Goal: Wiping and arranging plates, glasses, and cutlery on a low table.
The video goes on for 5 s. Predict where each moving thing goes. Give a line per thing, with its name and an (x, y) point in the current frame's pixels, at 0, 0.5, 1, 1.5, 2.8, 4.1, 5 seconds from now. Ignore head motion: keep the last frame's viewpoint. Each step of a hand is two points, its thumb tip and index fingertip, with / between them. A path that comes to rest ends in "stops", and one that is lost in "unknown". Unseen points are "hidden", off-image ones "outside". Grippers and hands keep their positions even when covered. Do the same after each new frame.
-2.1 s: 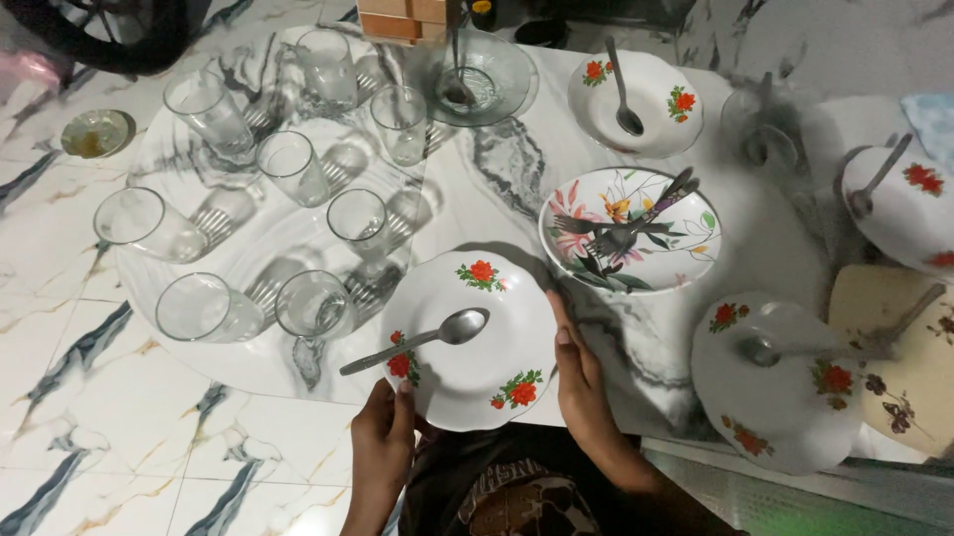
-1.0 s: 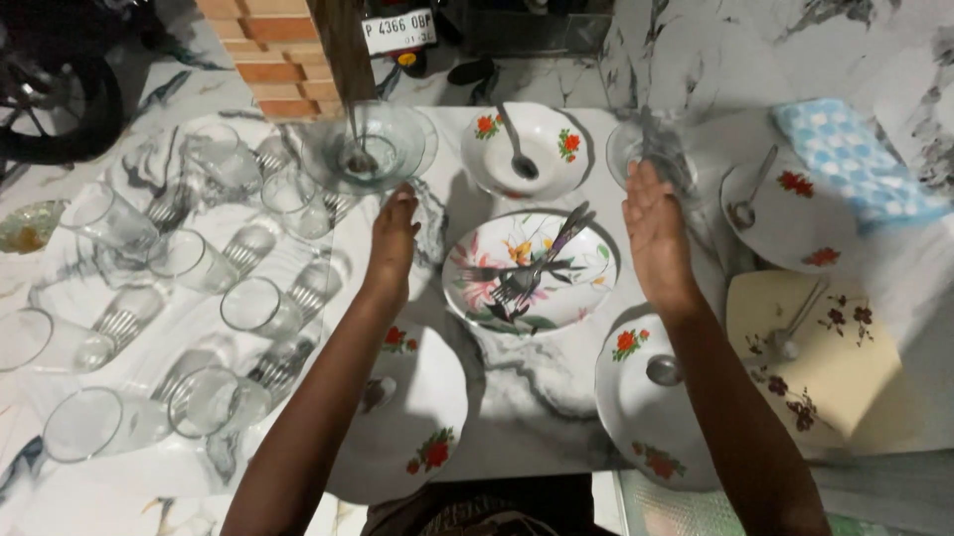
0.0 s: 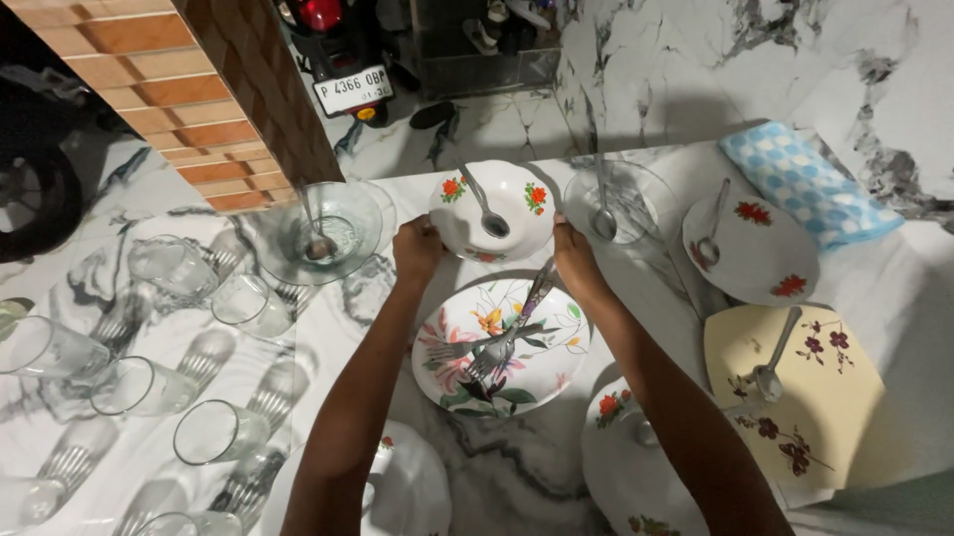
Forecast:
white plate with red roses: (656, 462) (656, 462) (656, 462) (656, 462) (599, 486) (583, 495) (583, 495)
colorful floral plate: (501, 345) (501, 345) (501, 345) (501, 345) (501, 345) (501, 345) (464, 355)
left hand: (433, 227)/(440, 218) (432, 232)/(422, 217) (546, 489)/(541, 449) (563, 514)/(560, 474) outside/(525, 516) (363, 392)/(362, 370) (365, 367)/(371, 359)
right hand: (560, 214)/(548, 227) (615, 267)/(608, 243) (713, 314)/(688, 285) (780, 498)/(732, 417) (728, 520)/(703, 460) (640, 368)/(607, 321) (555, 340)/(532, 330)

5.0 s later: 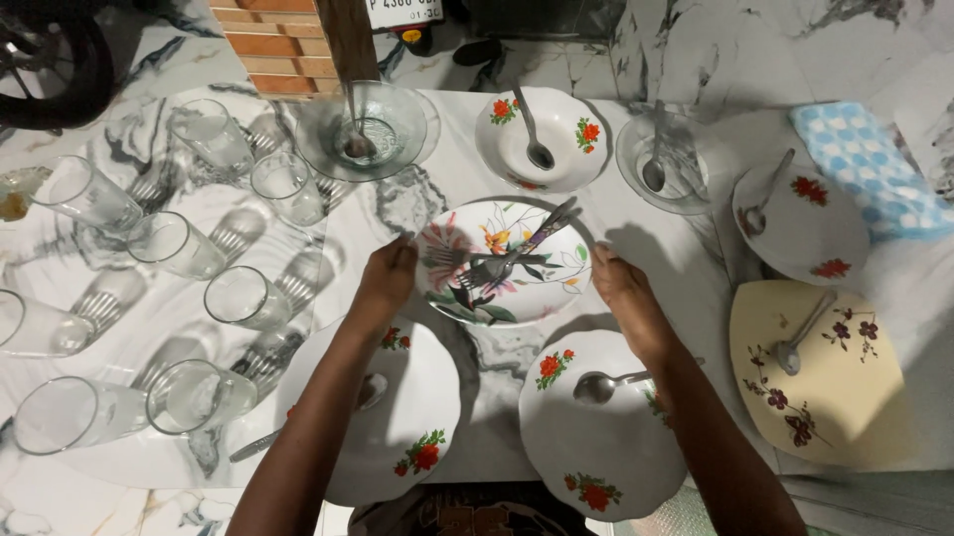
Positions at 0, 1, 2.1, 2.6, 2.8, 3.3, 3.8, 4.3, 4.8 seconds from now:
colorful floral plate: (505, 262) (464, 247) stops
large clear glass dish: (371, 131) (371, 131) (388, 139) (390, 135) (393, 125) stops
small clear glass dish: (672, 161) (672, 161) (672, 161) (672, 161) (672, 161) (672, 161) (672, 161) (689, 143) (694, 136)
left hand: (413, 249)/(417, 246) (361, 198)/(348, 187) (360, 175)/(371, 172) (354, 170)/(363, 168) (354, 158)/(343, 151) (457, 114)/(442, 99) (633, 146)/(626, 145) (660, 162)/(660, 161) (666, 153)/(667, 152)
right hand: (608, 251)/(580, 245) (548, 179)/(534, 146) (431, 126)/(426, 137) (442, 121)/(439, 117) (443, 107)/(444, 108) (544, 99)/(534, 76) (719, 151)/(703, 131) (720, 177)/(703, 169) (726, 165)/(714, 159)

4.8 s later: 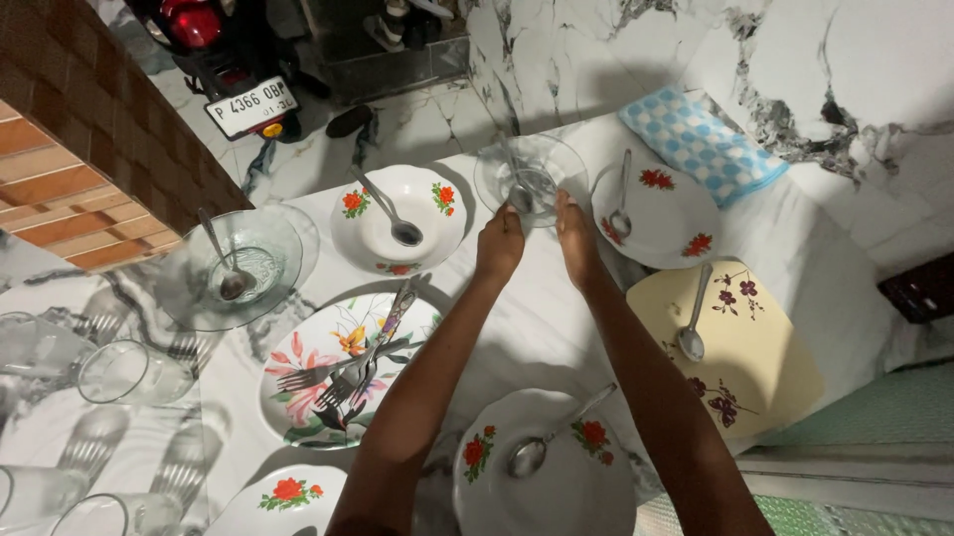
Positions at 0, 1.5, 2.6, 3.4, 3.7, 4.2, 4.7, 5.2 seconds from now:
cream square plate with dark flowers: (721, 347) (721, 347) (721, 347) (730, 355) (727, 362) (725, 367) stops
left hand: (511, 208)/(515, 201) (583, 240)/(583, 234) (608, 269)/(611, 270) (649, 324)/(643, 312) (647, 332)/(638, 321) (641, 325)/(633, 297) (515, 327)/(494, 279) (270, 424)/(268, 364)
right hand: (570, 199)/(561, 189) (647, 234)/(638, 221) (664, 274)/(655, 249) (744, 372)/(739, 347) (724, 378)/(733, 356) (739, 387)/(739, 352) (703, 331)/(681, 284) (543, 337)/(513, 289)

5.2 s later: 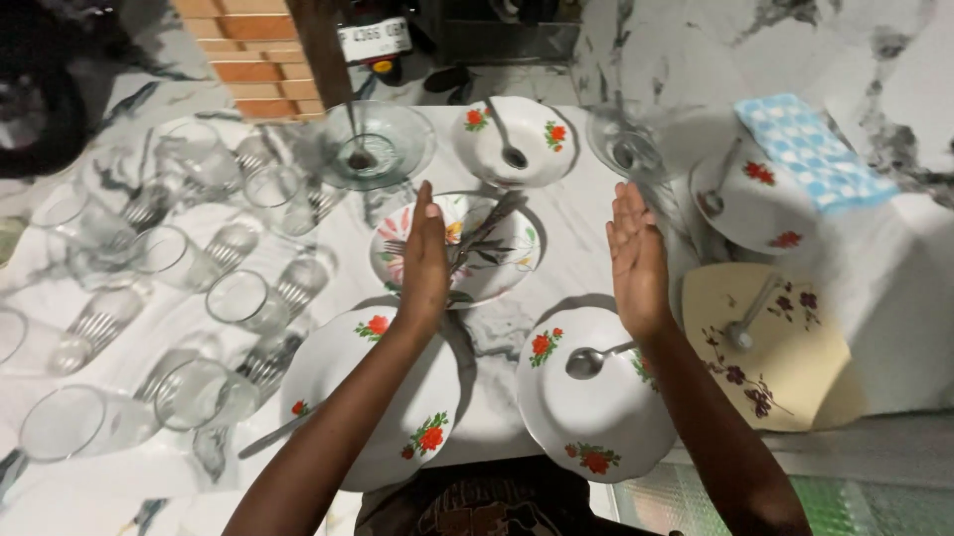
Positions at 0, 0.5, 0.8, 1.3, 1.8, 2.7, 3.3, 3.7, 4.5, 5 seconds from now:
colorful floral plate: (456, 249) (456, 249) (456, 249) (467, 254) (509, 249) (504, 259) stops
left hand: (433, 209)/(425, 183) (342, 238)/(341, 218) (339, 238)/(342, 235) (367, 228)/(393, 233) (419, 219)/(450, 229) (434, 200)/(441, 192) (382, 220)/(386, 207) (335, 245)/(343, 232) (233, 316)/(250, 282) (187, 270)/(206, 248)
right hand: (652, 218)/(629, 186) (585, 214)/(566, 185) (564, 217)/(549, 201) (560, 225)/(540, 218) (589, 221)/(571, 229) (606, 211)/(587, 189) (595, 211)/(575, 188) (557, 216)/(534, 190) (399, 229)/(379, 201) (327, 225)/(312, 196)

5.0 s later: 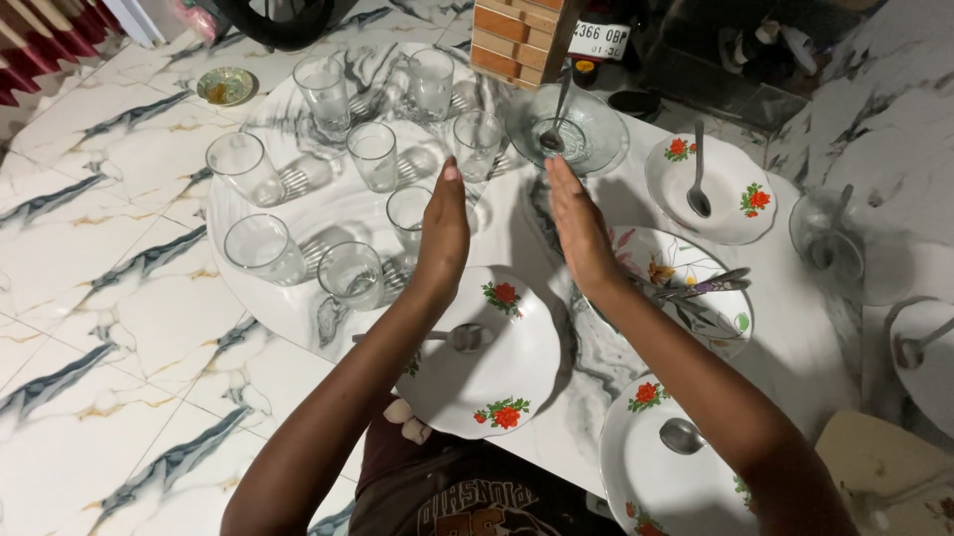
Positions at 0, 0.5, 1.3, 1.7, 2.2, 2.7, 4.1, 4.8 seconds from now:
clear drinking glass: (477, 146) (478, 148) (484, 135) (495, 131) stops
left hand: (449, 170)/(450, 158) (442, 111)/(452, 127) (451, 97)/(458, 118) (451, 86)/(463, 93) (501, 151)/(508, 134) (559, 170)/(557, 159) (745, 213)/(729, 207) (792, 301)/(777, 293)
right hand: (575, 186)/(559, 155) (530, 138)/(514, 130) (521, 121)/(509, 117) (551, 124)/(538, 112) (631, 166)/(619, 139) (734, 210)/(714, 178) (916, 340)/(891, 298) outside

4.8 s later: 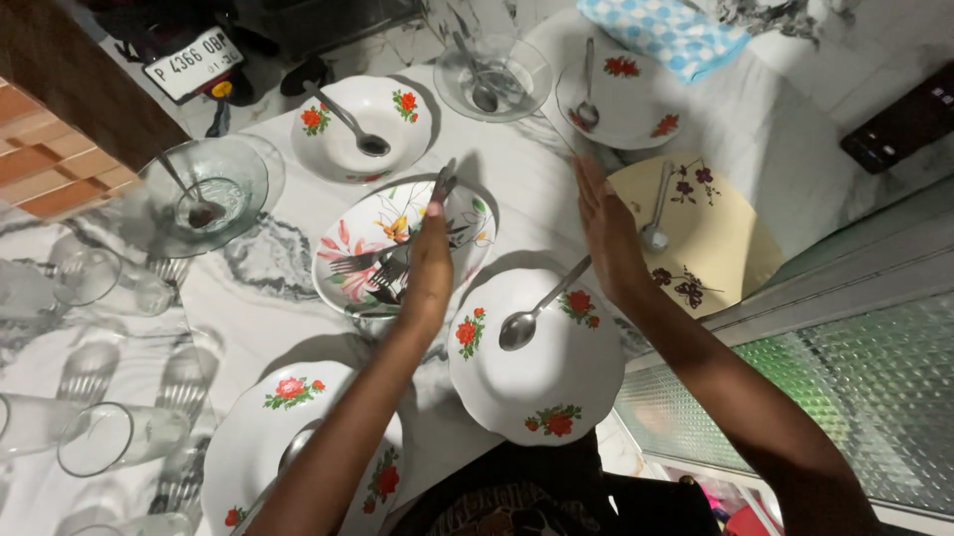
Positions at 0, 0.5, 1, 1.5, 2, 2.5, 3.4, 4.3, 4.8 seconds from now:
bunch of metal forks: (404, 253) (404, 253) (404, 253) (404, 253) (404, 253) (404, 253) (404, 253) (404, 249) (378, 260)
left hand: (432, 205)/(441, 192) (464, 244)/(463, 222) (459, 239)/(460, 218) (424, 239)/(428, 213) (340, 247)/(347, 221) (268, 269)/(310, 247) (293, 242)/(306, 225) (370, 189)/(413, 228) (342, 202)/(392, 221)
right hand: (605, 183)/(588, 154) (600, 214)/(577, 183) (600, 211)/(573, 178) (587, 208)/(562, 173) (528, 193)/(501, 168) (486, 186)/(468, 181) (473, 181)/(452, 170) (429, 190)/(411, 204) (390, 199)/(368, 212)

